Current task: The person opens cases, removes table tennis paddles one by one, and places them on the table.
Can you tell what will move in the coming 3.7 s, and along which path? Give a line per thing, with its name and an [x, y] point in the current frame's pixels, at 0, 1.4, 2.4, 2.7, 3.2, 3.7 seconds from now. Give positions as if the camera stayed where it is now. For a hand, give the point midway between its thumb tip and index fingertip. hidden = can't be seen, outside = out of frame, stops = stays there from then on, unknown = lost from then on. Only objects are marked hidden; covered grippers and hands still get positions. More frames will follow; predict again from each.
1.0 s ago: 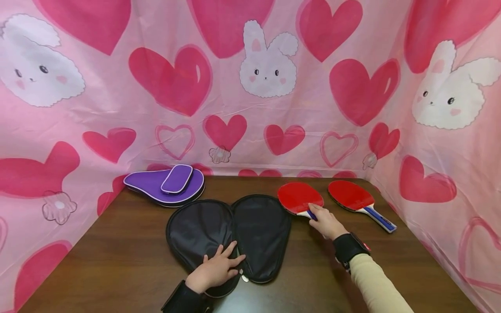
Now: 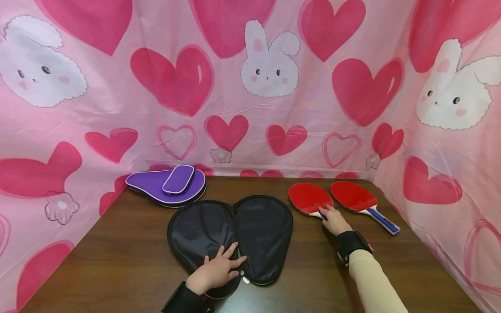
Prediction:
olive green paddle case: hidden [233, 241] [253, 235] [260, 228] stops
right hand: [320, 216] [281, 244] [280, 248] [280, 248] [284, 248] [278, 212]

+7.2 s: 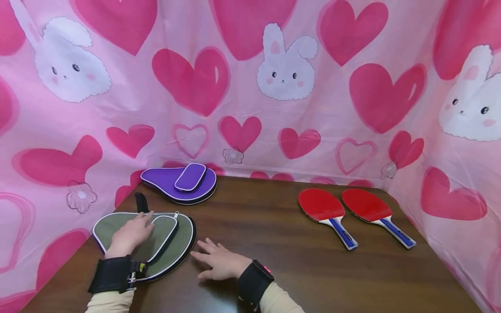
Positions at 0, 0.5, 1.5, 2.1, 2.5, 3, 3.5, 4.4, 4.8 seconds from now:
purple paddle case: [182, 183] [182, 183] [215, 192] [247, 207] [255, 212] [259, 221] [263, 229] stops
left hand: [150, 219] [192, 204] [224, 220] [242, 244] [239, 245] [233, 249] [231, 251] [256, 229] [269, 233]
right hand: [189, 269] [239, 241] [261, 228] [269, 224] [272, 236] [274, 252] [271, 266] [293, 228] [296, 245]

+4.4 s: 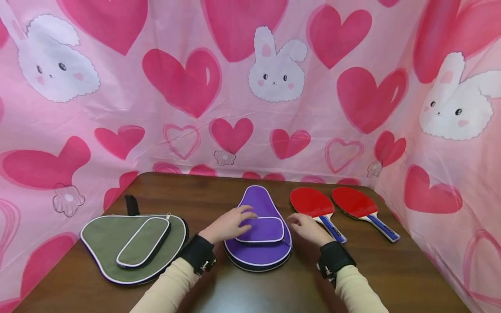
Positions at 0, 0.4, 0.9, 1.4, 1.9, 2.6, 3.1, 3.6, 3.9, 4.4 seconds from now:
left hand: [250, 228] [262, 232] unknown
right hand: [286, 227] [288, 242] [289, 254] [289, 259] [279, 273] [294, 265] [300, 248] [293, 263] [286, 276] [291, 271]

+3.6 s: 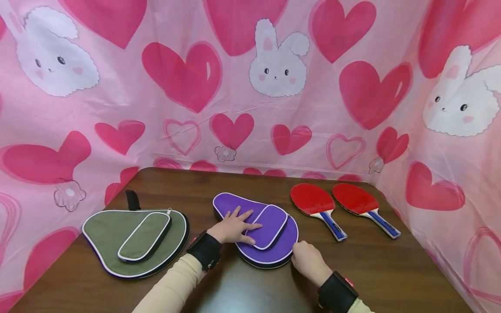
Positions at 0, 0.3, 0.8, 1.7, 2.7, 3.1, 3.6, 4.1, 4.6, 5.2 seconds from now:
purple paddle case: [259, 229] [259, 230] [258, 229] [256, 231] [256, 227] [253, 234] [253, 234] [252, 232] [248, 229] [248, 229]
left hand: [255, 236] [255, 233] [237, 222] [237, 234] [236, 238] [242, 251] [242, 251] [244, 250] [253, 249] [254, 249]
right hand: [293, 259] [286, 272] [291, 267] [299, 249] [290, 248] [291, 231] unknown

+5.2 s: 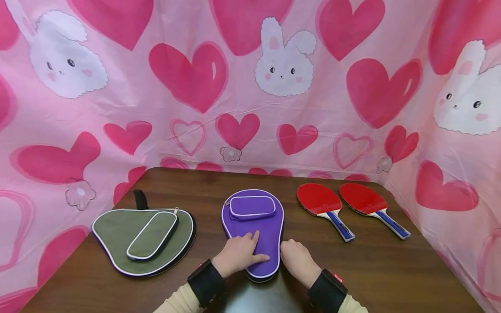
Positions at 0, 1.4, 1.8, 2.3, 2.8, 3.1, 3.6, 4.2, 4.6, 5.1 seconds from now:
purple paddle case: [254, 229] [254, 228] [254, 228] [253, 229] [247, 234] stops
left hand: [260, 249] [279, 250] [284, 244] [273, 245] [274, 243] [275, 243] [274, 242] [273, 242] [273, 244] [282, 275]
right hand: [280, 255] [287, 239] [296, 240] [298, 242] [295, 231] [301, 237] [302, 261] [289, 269] [288, 268] [247, 220]

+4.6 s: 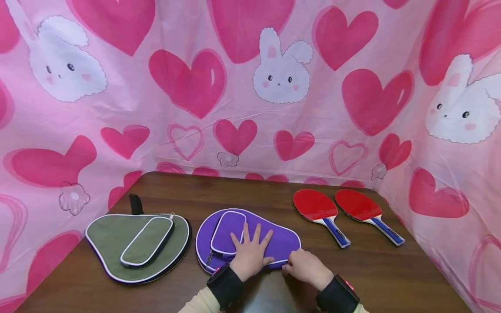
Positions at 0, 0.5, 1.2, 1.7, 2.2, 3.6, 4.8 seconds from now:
purple paddle case: [243, 242] [243, 242] [247, 235] [264, 232] [267, 234] [252, 227] [229, 238]
left hand: [270, 249] [279, 281] [272, 273] [264, 256] [254, 255] [242, 230] [169, 240]
right hand: [285, 274] [244, 225] [248, 222] [271, 228] [272, 235] [247, 195] [206, 253]

